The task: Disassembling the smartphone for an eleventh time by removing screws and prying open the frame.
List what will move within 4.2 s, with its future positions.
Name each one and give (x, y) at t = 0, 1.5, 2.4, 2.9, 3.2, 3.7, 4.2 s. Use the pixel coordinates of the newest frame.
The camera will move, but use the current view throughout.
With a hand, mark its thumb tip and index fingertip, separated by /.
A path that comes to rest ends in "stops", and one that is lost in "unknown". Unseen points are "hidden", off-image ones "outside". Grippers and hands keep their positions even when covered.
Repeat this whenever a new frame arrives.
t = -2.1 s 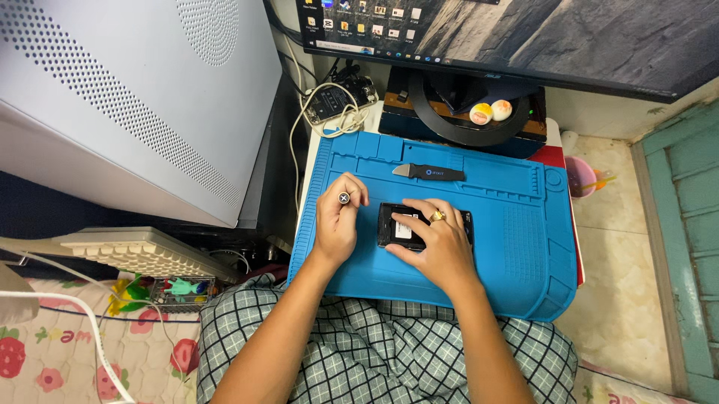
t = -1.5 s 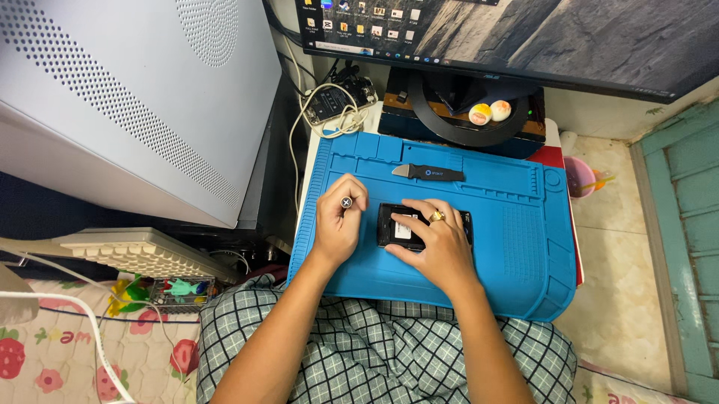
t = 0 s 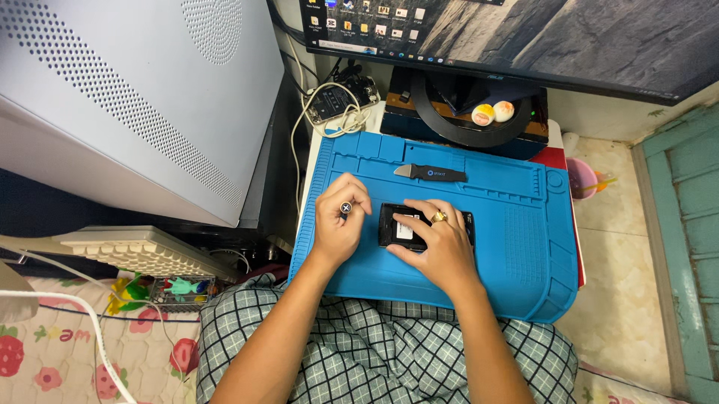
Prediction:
left hand: (360, 196)/(368, 215) (357, 191)/(366, 195) (353, 194)/(365, 206) (350, 199)/(362, 212) (352, 197)/(364, 206) (353, 196)/(363, 204) (356, 181)/(358, 220)

